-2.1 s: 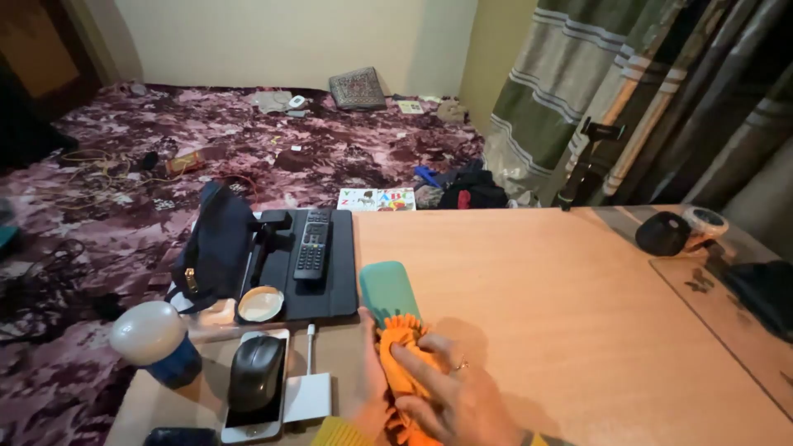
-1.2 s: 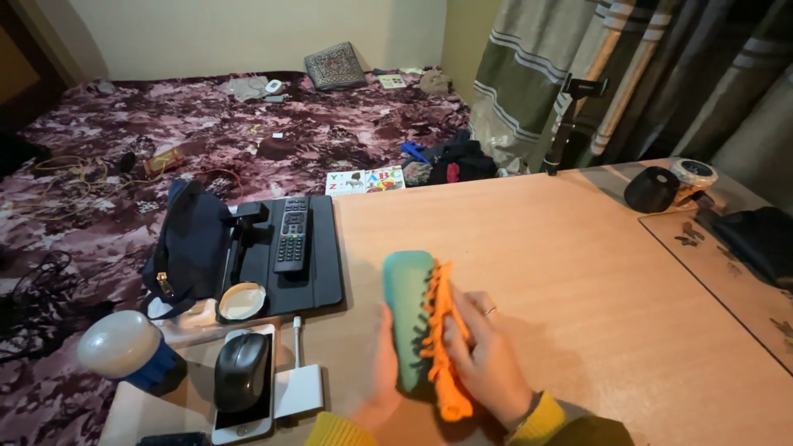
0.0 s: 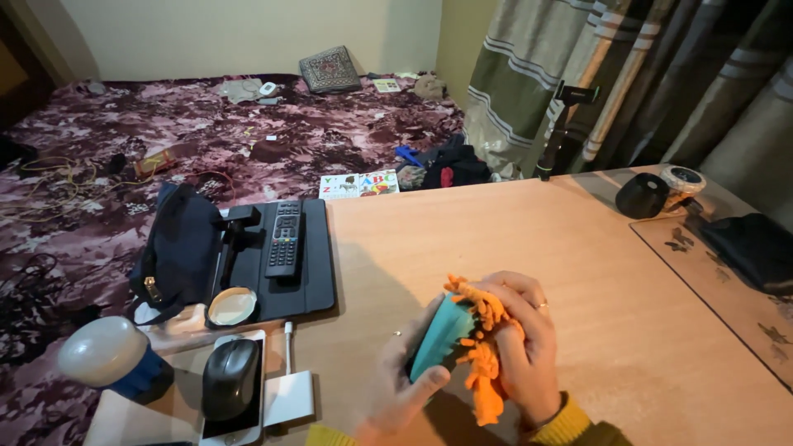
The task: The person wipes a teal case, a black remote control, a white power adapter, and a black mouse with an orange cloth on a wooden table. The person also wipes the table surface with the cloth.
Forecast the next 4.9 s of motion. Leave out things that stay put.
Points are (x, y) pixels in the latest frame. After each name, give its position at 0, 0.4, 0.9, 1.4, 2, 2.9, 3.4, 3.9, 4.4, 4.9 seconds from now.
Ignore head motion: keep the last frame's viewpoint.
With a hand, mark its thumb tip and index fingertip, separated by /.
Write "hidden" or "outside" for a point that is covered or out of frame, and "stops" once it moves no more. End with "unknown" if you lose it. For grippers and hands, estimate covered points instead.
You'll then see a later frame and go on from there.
teal case: (441, 338) (403, 325) (346, 307) (347, 306) (423, 345) (410, 335) (402, 330) (407, 317) (417, 350) (381, 309)
orange cloth: (483, 347) (444, 357) (410, 373) (399, 376) (461, 330) (447, 367) (435, 365) (422, 379) (446, 353) (396, 383)
left hand: (442, 366)/(440, 297) (372, 334)/(363, 330) (313, 304)/(388, 284) (336, 305)/(352, 295) (406, 312)/(421, 297) (392, 308)/(405, 288) (381, 306)/(387, 286) (357, 305)/(390, 276) (396, 318)/(415, 293) (342, 291)/(390, 294)
right hand: (504, 317)/(473, 290) (450, 329)/(429, 308) (411, 350)/(411, 301) (414, 383)/(388, 337) (477, 321)/(450, 291) (430, 343)/(416, 318) (421, 343)/(405, 317) (415, 364)/(396, 344) (445, 319)/(433, 289) (395, 392)/(373, 370)

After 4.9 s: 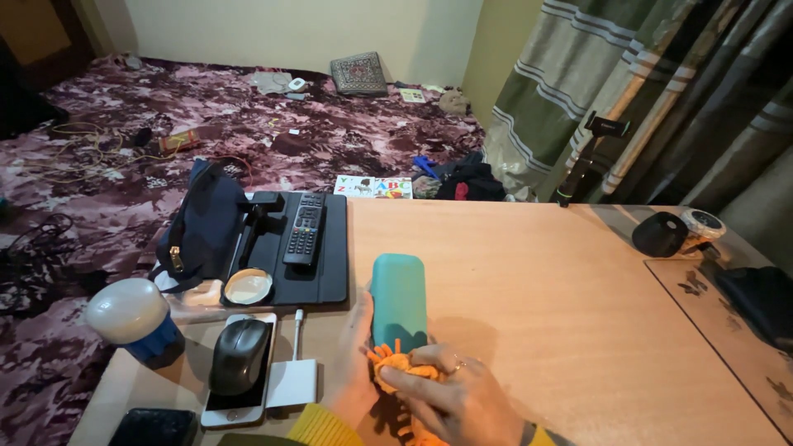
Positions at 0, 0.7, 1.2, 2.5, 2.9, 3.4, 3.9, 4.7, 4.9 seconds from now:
teal case: (399, 310) (428, 355) (419, 331) (404, 310) (425, 343) (421, 332) (420, 315) (397, 313) (390, 310)
orange cloth: (406, 384) (468, 361) (457, 362) (400, 380) (446, 368) (455, 362) (425, 383) (435, 379) (428, 377)
left hand: (364, 287)/(409, 297) (430, 323)/(432, 300) (399, 301)/(406, 290) (392, 304)/(427, 324) (413, 315)/(447, 315) (406, 313)/(448, 314) (385, 305)/(436, 317) (369, 300)/(419, 303) (359, 296)/(425, 300)
right hand: (405, 393)/(386, 369) (470, 323)/(467, 295) (457, 329)/(454, 298) (405, 397)/(387, 378) (445, 344)/(436, 317) (461, 326)/(456, 298) (425, 371)/(415, 342) (438, 347)/(431, 316) (429, 361)/(424, 328)

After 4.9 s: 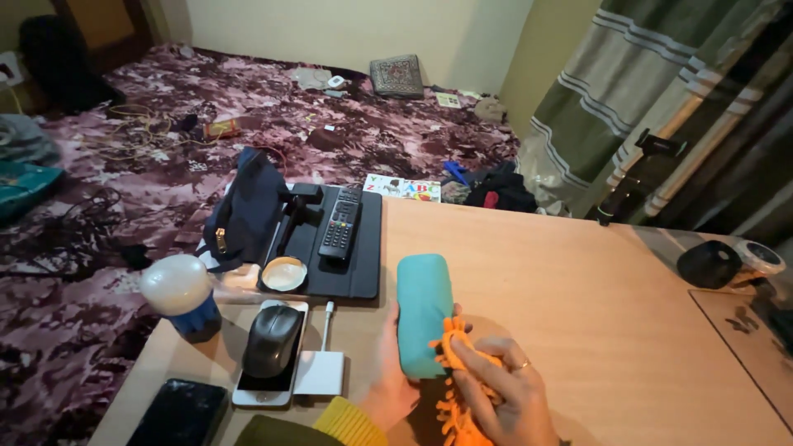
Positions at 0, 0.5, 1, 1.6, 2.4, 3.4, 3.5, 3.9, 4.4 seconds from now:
teal case: (424, 315) (483, 373) (475, 341) (434, 307) (452, 316) (489, 362) (472, 344) (429, 310) (424, 308)
orange cloth: (460, 387) (490, 372) (478, 370) (431, 367) (422, 388) (507, 385) (469, 397) (442, 406) (429, 410)
left hand: (394, 297)/(461, 308) (473, 350)/(492, 335) (448, 329)/(475, 329) (394, 297)/(453, 312) (424, 315)/(444, 300) (468, 369)/(464, 322) (451, 344)/(456, 314) (398, 298)/(435, 307) (391, 291)/(440, 305)
right hand: (462, 370)/(459, 337) (498, 342)/(497, 315) (522, 332)/(517, 295) (447, 381)/(444, 351) (445, 393)/(436, 365) (533, 330)/(502, 342) (497, 334)/(474, 349) (460, 359)/(451, 331) (442, 387)/(442, 350)

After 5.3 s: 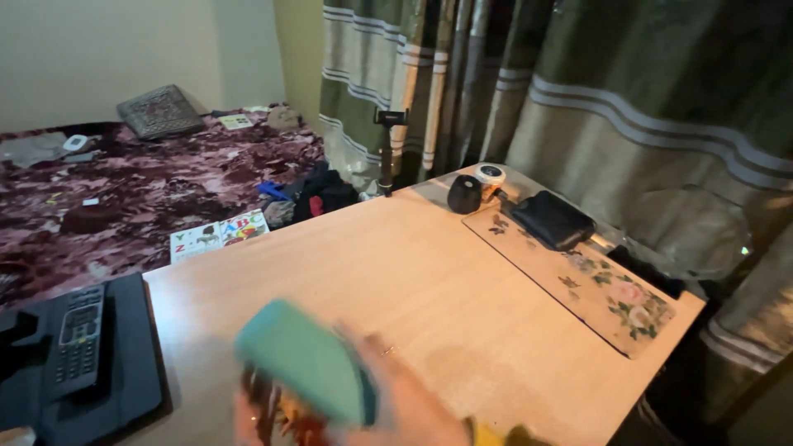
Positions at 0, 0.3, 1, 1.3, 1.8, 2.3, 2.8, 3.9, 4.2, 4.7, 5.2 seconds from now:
teal case: (305, 362) (469, 265) (524, 232) (514, 240) stops
orange cloth: (295, 418) (295, 418) (295, 418) (295, 418) (295, 418) (289, 426) (299, 425) (259, 406) (260, 442) outside outside
black remote control: (79, 341) (79, 341) (79, 341) (79, 341) (79, 341) (79, 341) (115, 349) (251, 375) (253, 372) (238, 371) (214, 375)
right hand: (333, 352)/(303, 354) (464, 300)/(490, 247) (521, 257)/(541, 219) (517, 255)/(533, 220) (396, 302)/(365, 295) (284, 391)/(283, 356) (295, 371)/(294, 353) (291, 375)/(266, 348) (285, 396)/(258, 368) (265, 422)/(244, 393) outside/(227, 435)

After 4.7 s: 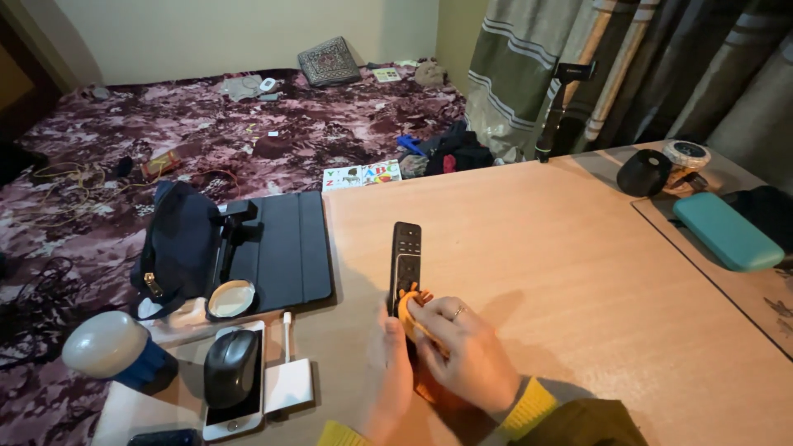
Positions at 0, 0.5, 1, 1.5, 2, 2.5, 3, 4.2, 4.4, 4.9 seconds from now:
orange cloth: (424, 347) (426, 381) (425, 335) (464, 302) (455, 309) (460, 301) (457, 312) (429, 397) (428, 391) (453, 336)
black remote control: (405, 282) (383, 281) (393, 283) (436, 311) (426, 301) (425, 294) (410, 291) (368, 282) (371, 279) (397, 303)
left hand: (390, 319)/(403, 287) (365, 310)/(378, 276) (365, 312)/(380, 299) (419, 322)/(431, 319) (400, 315)/(421, 315) (398, 315)/(413, 307) (388, 310)/(408, 316) (383, 299)/(376, 289) (393, 304)/(359, 282) (389, 326)/(412, 315)
right hand: (421, 333)/(410, 302) (401, 362)/(391, 331) (445, 326)/(422, 300) (485, 284)/(456, 257) (473, 291)/(458, 256) (474, 291)/(453, 262) (470, 295)/(445, 267) (402, 405)/(395, 404) (432, 349)/(408, 339) (465, 293)/(453, 268)

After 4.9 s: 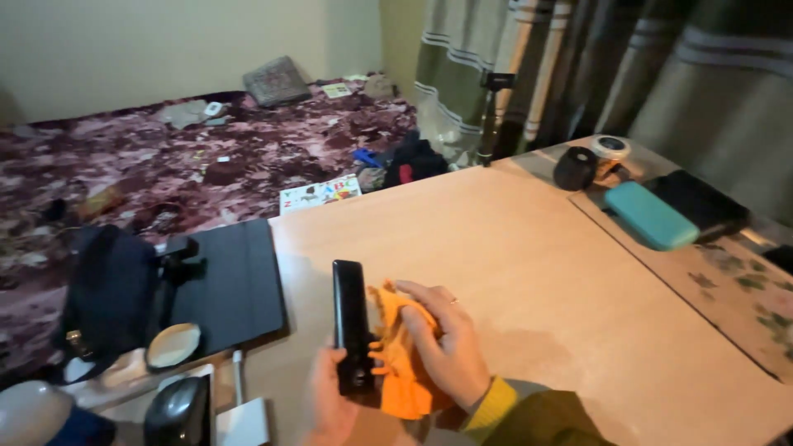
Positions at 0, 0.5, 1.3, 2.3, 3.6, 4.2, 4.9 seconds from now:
orange cloth: (403, 353) (372, 378) (359, 402) (374, 375) (388, 343) (375, 398) (408, 328)
black remote control: (352, 325) (366, 309) (341, 316) (365, 315) (384, 336) (337, 314) (380, 339)
left hand: (344, 350)/(368, 334) (320, 330)/(367, 319) (291, 323)/(367, 312) (327, 328)/(378, 316) (348, 331)/(391, 326) (316, 321)/(362, 321) (359, 327)/(397, 332)
right hand: (408, 309)/(395, 286) (369, 358)/(348, 340) (357, 389)/(321, 377) (381, 357)/(348, 333) (402, 336)/(373, 309) (361, 400)/(338, 387) (420, 312)/(392, 287)

